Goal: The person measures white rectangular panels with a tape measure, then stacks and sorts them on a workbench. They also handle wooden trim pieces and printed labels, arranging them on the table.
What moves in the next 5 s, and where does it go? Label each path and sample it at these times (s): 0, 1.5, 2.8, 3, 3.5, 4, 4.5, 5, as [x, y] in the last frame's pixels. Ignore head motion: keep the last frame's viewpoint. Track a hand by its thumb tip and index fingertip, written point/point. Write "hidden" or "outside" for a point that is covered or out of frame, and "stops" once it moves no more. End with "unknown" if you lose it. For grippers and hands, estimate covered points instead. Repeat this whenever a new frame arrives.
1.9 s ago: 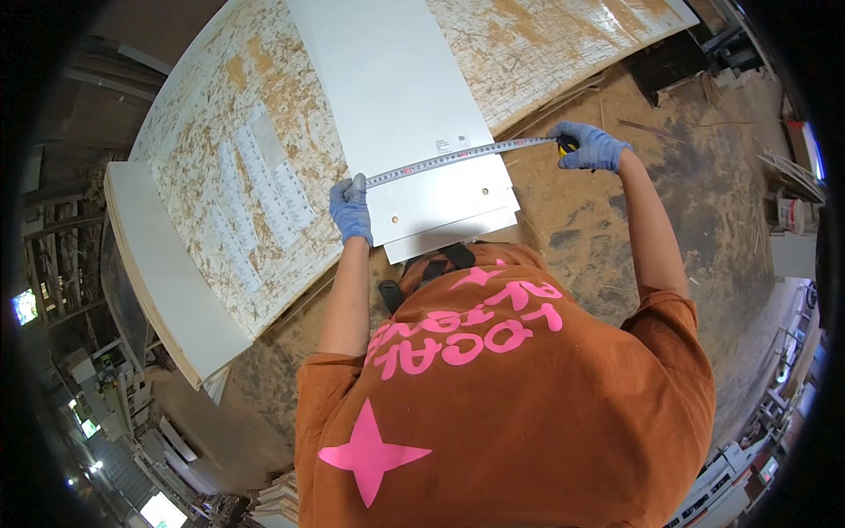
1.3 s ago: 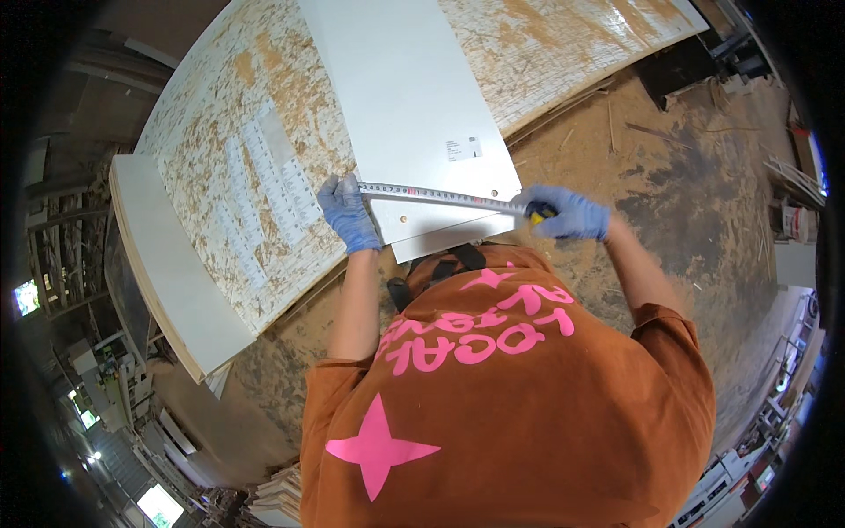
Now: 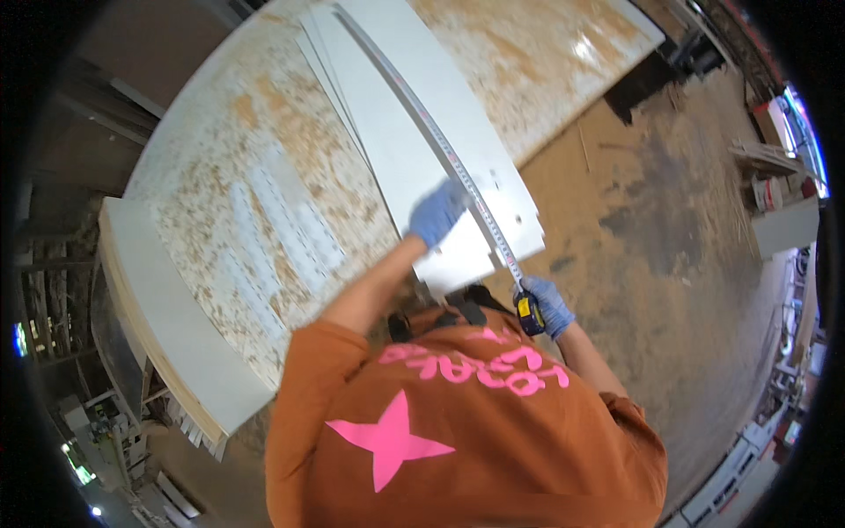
black and yellow tape measure: [529, 312] [488, 258] [501, 306] stops
left hand: [473, 197]/[462, 184] [438, 227]/[431, 203] [433, 227]/[427, 204] unknown
right hand: [522, 277]/[515, 290] [486, 224]/[471, 234] [504, 271]/[496, 280] stops

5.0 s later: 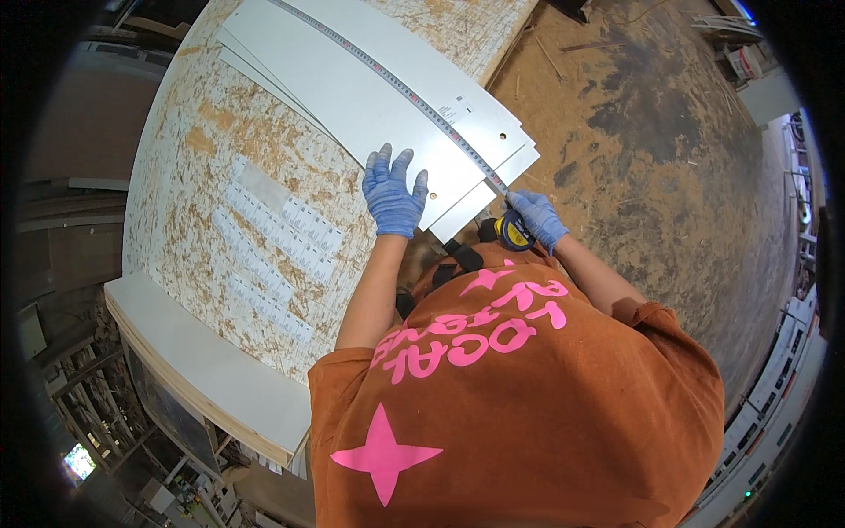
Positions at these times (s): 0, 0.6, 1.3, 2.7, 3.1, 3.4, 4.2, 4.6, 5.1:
black and yellow tape measure: [515, 231] [514, 231] [515, 231] [520, 210] [521, 79] [470, 21] [460, 2] stops
white rectangular panel: [378, 83] [378, 83] [378, 83] [378, 83] [373, 77] [371, 86] [376, 93] [385, 99] [379, 96]
right hand: [509, 194]/[504, 207] [509, 195]/[503, 206] [508, 193]/[504, 207] [518, 174]/[506, 181] [515, 51]/[504, 59] [482, 44]/[482, 50] [479, 123]/[472, 109] [493, 136]/[483, 118] [488, 121]/[471, 140]

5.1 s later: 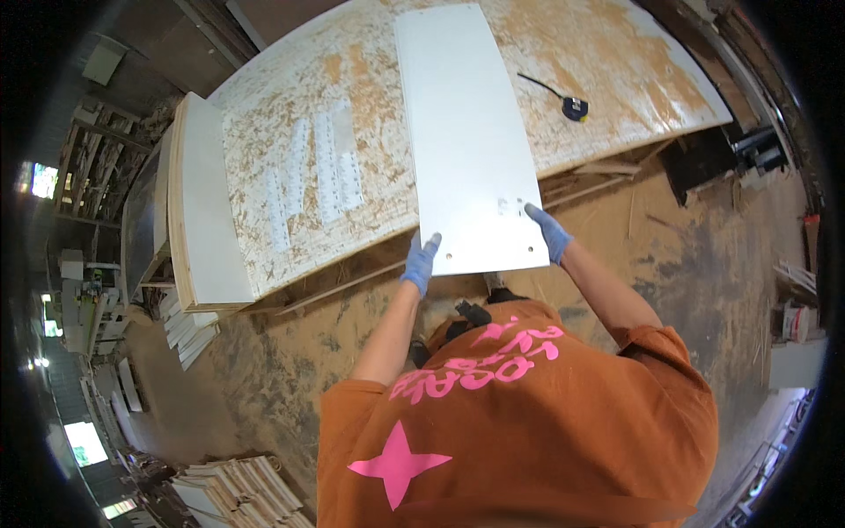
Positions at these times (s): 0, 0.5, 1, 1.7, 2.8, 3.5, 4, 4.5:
white rectangular panel: [466, 132] [460, 136] [460, 128] [466, 134] [568, 154] [512, 157] [466, 162] [490, 149]
left hand: [437, 232]/[429, 227] [398, 286]/[419, 269] [466, 283]/[466, 263] [513, 286]/[461, 287] [540, 293]/[542, 291] [486, 297]/[459, 286] [434, 277]/[396, 276] [486, 292]/[449, 281]
right hand: [525, 206]/[505, 213] [509, 244]/[495, 246] [497, 191]/[489, 204] [517, 193]/[517, 193] [621, 213]/[610, 214] [572, 201]/[563, 200] [515, 199]/[514, 204] [548, 202]/[537, 209]

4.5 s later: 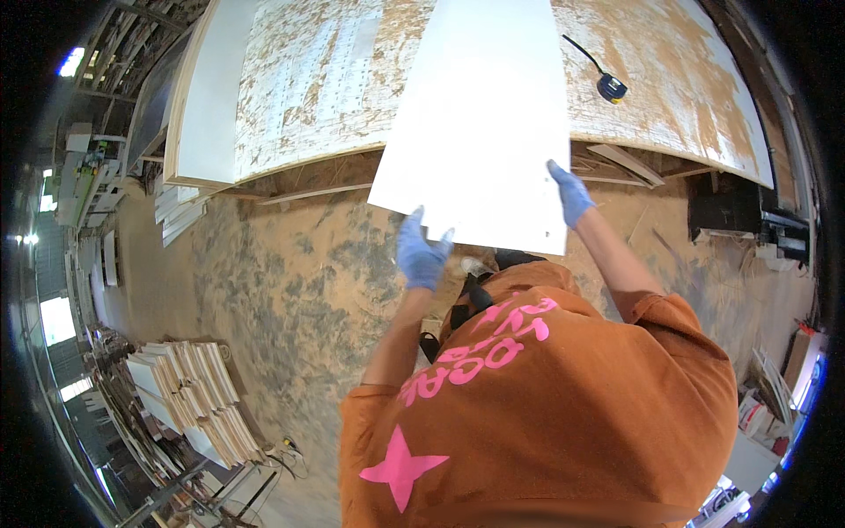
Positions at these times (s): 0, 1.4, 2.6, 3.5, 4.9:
white rectangular panel: [499, 92] [553, 130] [592, 120] [596, 126] [586, 131]
white rectangular panel: hidden [493, 126] [537, 113] [538, 127] hidden
white rectangular panel: [407, 125] [407, 125] [407, 125] [461, 101] [431, 85]
left hand: [451, 231]/[416, 209] [489, 265]/[477, 241] [505, 267]/[500, 248] [454, 223]/[457, 223] [394, 189]/[382, 201]
right hand: [545, 163]/[533, 168] [592, 198]/[587, 202] [613, 228]/[606, 230] [631, 191]/[622, 196] [633, 173]/[644, 168]

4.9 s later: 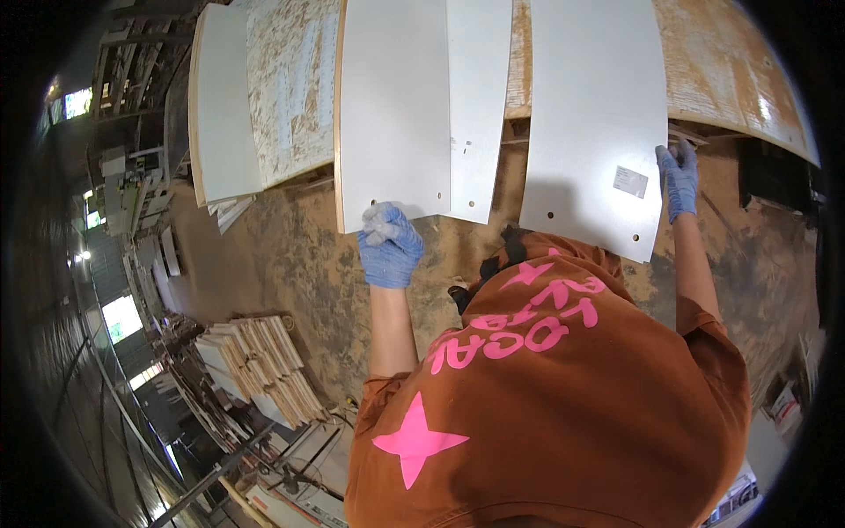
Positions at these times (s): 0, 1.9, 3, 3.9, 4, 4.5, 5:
white rectangular panel: [598, 99] [592, 49] stops
white rectangular panel: [393, 92] [430, 86] [432, 66] [401, 29] [387, 5] [427, 58] [418, 64]
small printed label: hidden [470, 131] [473, 132] [529, 58] [562, 46] [522, 144] [470, 119]
left hand: [373, 208]/[362, 223] [501, 192]/[518, 197] [502, 196]/[517, 202] [496, 203]/[489, 177] [461, 196]/[443, 180] [390, 250]/[391, 239] [405, 190]/[403, 193]
right hand: [657, 146]/[673, 138] [489, 125]/[472, 122] [485, 130]/[474, 121] [548, 58]/[546, 59] [581, 48]/[579, 49] [533, 134]/[530, 136] [470, 103]/[474, 106]

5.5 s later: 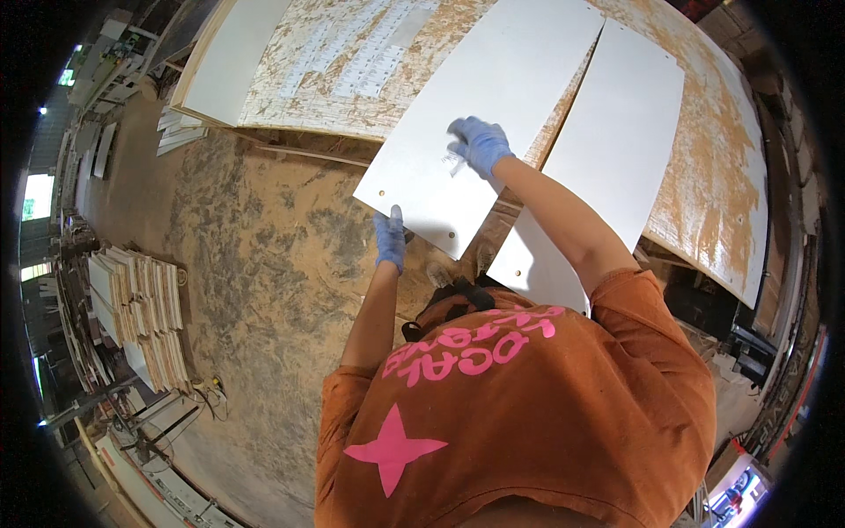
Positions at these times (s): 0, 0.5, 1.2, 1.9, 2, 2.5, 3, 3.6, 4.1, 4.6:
white rectangular panel: [611, 158] [611, 158] [611, 158] [611, 158] [606, 161] [595, 148] [527, 107] [517, 104] [452, 149] [433, 159]
white rectangular panel: [488, 106] [488, 104] [492, 103] [542, 85] [542, 85] [542, 85] [542, 85] [450, 93] hidden hidden
left hand: [396, 208]/[386, 205] [393, 205]/[383, 202] [395, 206]/[364, 205] [458, 236]/[438, 207] [492, 250]/[477, 222] [505, 232]/[482, 213] [413, 191]/[398, 180] [417, 211]/[429, 209] [351, 266]/[367, 252] [347, 271]/[364, 262]
right hand: [451, 145]/[452, 137] [454, 155]/[462, 153] [452, 164]/[457, 159] [592, 227]/[603, 214] [610, 245]/[635, 231] [596, 237]/[595, 235] [529, 194]/[539, 194] [498, 184]/[490, 184] [457, 230]/[440, 232] [511, 135]/[485, 152]

